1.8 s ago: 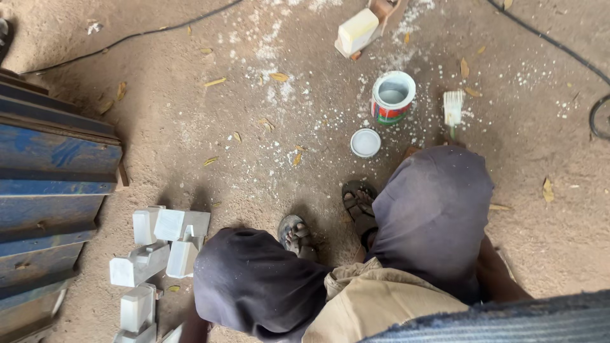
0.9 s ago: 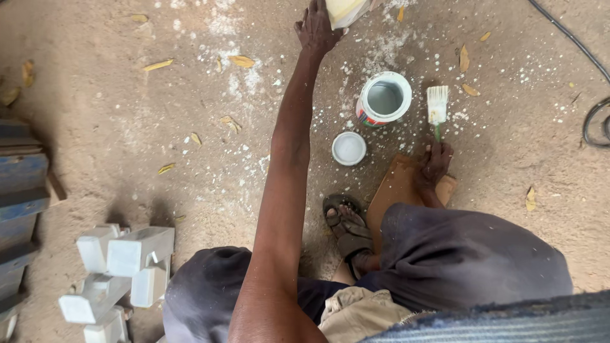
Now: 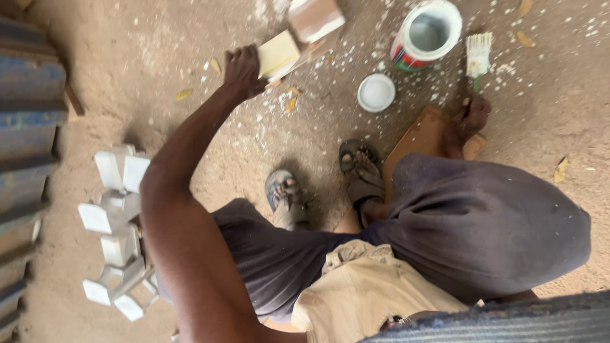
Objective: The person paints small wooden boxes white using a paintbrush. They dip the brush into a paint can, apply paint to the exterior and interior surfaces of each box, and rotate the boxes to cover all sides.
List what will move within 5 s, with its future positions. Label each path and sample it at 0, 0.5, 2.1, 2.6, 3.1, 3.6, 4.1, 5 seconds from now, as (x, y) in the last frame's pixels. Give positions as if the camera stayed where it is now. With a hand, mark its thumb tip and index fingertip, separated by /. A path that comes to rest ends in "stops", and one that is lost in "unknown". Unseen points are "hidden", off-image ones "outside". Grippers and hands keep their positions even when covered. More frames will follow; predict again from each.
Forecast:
small wooden box: (295, 40) (288, 60) (292, 62) (293, 64) (294, 59) (292, 53) stops
paintbrush with green and wooden handle: (477, 71) (521, 68) hidden hidden hidden (481, 15) (491, 16) (497, 20)
left hand: (270, 83)/(254, 47) (272, 111)/(266, 64) (282, 94)/(261, 48) (281, 94)/(261, 48) (280, 93)/(262, 50) (279, 85)/(260, 45) (276, 87)/(262, 49) (278, 90)/(263, 48)
right hand: (478, 92)/(480, 84) (535, 86)/(538, 80) unknown

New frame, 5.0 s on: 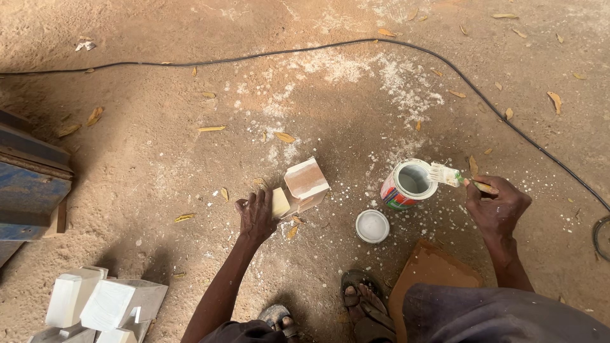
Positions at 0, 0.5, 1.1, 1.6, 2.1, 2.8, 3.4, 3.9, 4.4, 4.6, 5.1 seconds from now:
paintbrush with green and wooden handle: (460, 178) (460, 179) (450, 174) (350, 197) (347, 195) (343, 190) (353, 173) (339, 181) (341, 182) (339, 200) (325, 222)
right hand: (468, 181)/(476, 179) (479, 177)/(485, 174) (467, 180)/(464, 180) (364, 197)/(358, 194) (361, 193)/(356, 191) (358, 186)/(355, 184) (363, 172)/(361, 170) (348, 190)/(344, 186) (352, 200)/(346, 192) (345, 211)/(339, 203) (335, 230)/(327, 226)

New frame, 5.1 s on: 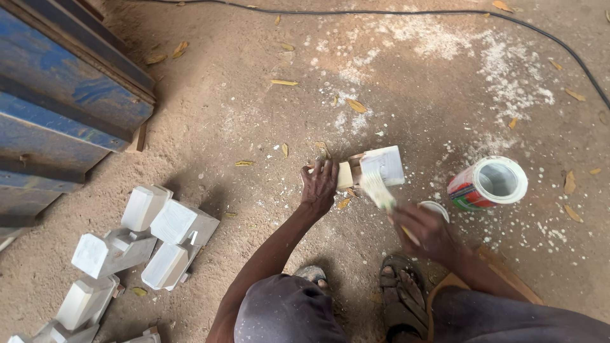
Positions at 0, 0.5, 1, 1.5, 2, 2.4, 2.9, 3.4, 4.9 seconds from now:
paintbrush with green and wooden handle: (389, 207) (397, 180) (381, 155) (368, 163) (364, 164) (365, 164) (370, 185) (367, 175) (374, 187)
right hand: (398, 218)/(391, 212) (405, 192)/(397, 188) (402, 179)/(385, 154) (387, 183)/(373, 167) (391, 193)/(362, 176) (394, 187)/(368, 173) (383, 190)/(378, 187) (376, 179)/(372, 176) (384, 197)/(376, 191)

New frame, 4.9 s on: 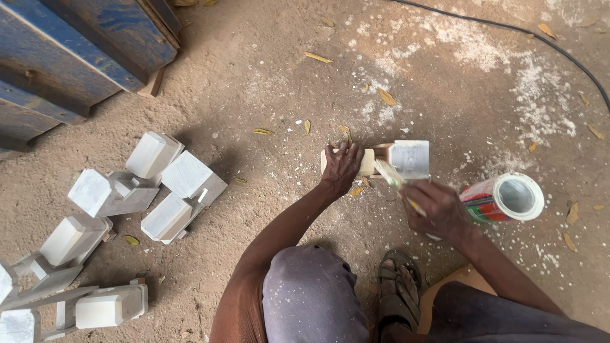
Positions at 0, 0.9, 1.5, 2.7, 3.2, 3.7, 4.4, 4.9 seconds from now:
paintbrush with green and wooden handle: (400, 187) (411, 203) (412, 205) (419, 158) (451, 173) (450, 172) (444, 192) (432, 187)
left hand: (349, 171)/(358, 147) (349, 172)/(360, 146) (347, 171)/(360, 146) (349, 180)/(360, 155) (345, 179)/(356, 154) (345, 185)/(355, 154) (345, 182)/(356, 153) (347, 187)/(355, 154)
right hand: (408, 199)/(402, 191) (417, 225)/(413, 213) (414, 213)/(417, 210) (430, 163)/(429, 157) (469, 176)/(471, 173) (460, 174)/(461, 172) (459, 199)/(460, 196) (446, 196)/(448, 192)

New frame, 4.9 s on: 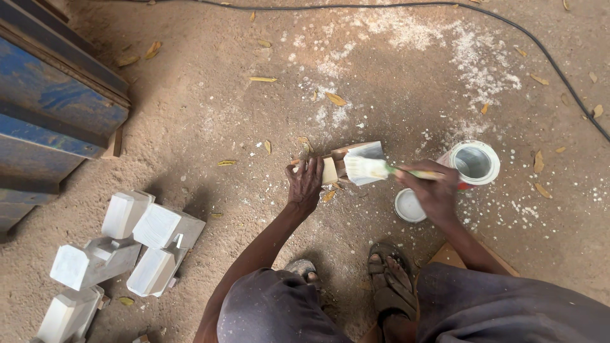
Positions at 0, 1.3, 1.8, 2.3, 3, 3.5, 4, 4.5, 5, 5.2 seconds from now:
small wooden box: (342, 167) (339, 166) (314, 187) (308, 188) (310, 191) (312, 188) (313, 188) (313, 185) stops
paintbrush with green and wooden handle: (390, 170) (451, 181) (480, 183) (512, 177) (473, 164) (515, 163) (532, 167) (544, 167) (395, 173) (373, 165)
left hand: (321, 190)/(318, 157) (318, 196)/(316, 158) (307, 215)/(306, 185) (307, 214)/(303, 194) (307, 214)/(303, 192) (308, 215)/(304, 191) (309, 216)/(304, 194) (310, 214)/(302, 185) (311, 214)/(303, 173) (310, 215)/(303, 173)
right hand: (405, 175)/(406, 171) (461, 188)/(461, 188) (492, 193)/(493, 196) (521, 182)/(525, 182) (472, 168)/(469, 162) (521, 162)/(526, 159) (542, 166)/(548, 165) (549, 168)/(554, 168) (417, 175)/(420, 173) (387, 174)/(390, 172)

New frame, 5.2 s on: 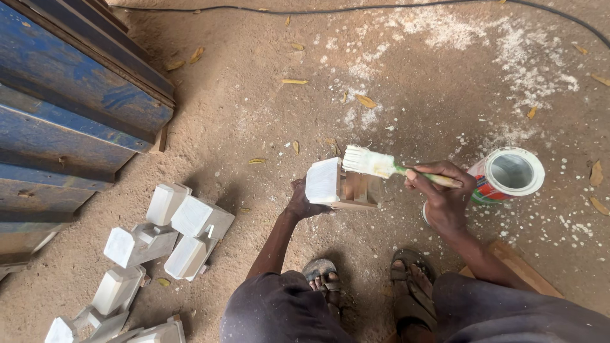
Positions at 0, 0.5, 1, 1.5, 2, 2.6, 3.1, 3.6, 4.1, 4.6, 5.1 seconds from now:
paintbrush with green and wooden handle: (397, 169) (398, 198) (393, 215) (394, 181) (402, 172) (389, 165) (383, 189) (387, 211) (398, 172) (400, 172) (401, 178)
right hand: (412, 178)/(414, 176) (415, 202)/(421, 196) (411, 220)/(413, 217) (410, 192)/(411, 195) (416, 179)/(412, 182) (408, 171)/(410, 169) (397, 196)/(398, 196) (406, 216)/(408, 217) (414, 174)/(414, 174) (414, 176)/(414, 175) (415, 184)/(417, 181)

